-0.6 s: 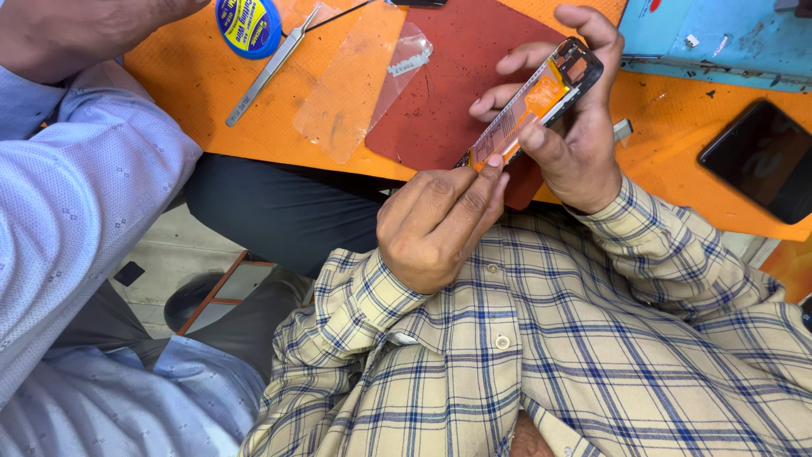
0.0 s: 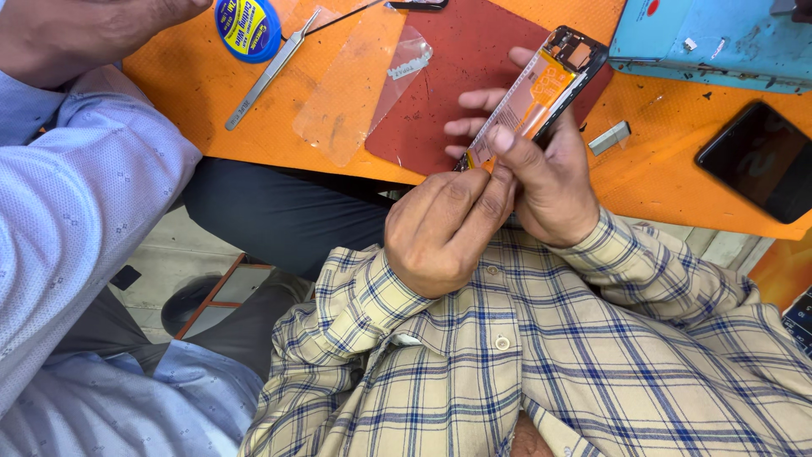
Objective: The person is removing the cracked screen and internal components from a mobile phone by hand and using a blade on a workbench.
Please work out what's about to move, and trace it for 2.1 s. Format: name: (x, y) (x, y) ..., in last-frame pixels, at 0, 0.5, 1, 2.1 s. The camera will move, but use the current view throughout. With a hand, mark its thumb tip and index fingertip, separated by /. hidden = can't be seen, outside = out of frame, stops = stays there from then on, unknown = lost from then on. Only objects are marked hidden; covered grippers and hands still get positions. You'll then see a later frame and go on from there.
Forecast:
opened phone frame with battery: (533, 104) (533, 127) (535, 153) (524, 168)
left hand: (509, 192)/(505, 171) (518, 226)/(483, 187) (541, 228)/(516, 220) (523, 235)/(489, 231)
right hand: (499, 140)/(519, 51) (515, 153)/(503, 57) (522, 192)/(498, 102) (521, 217)/(489, 131)

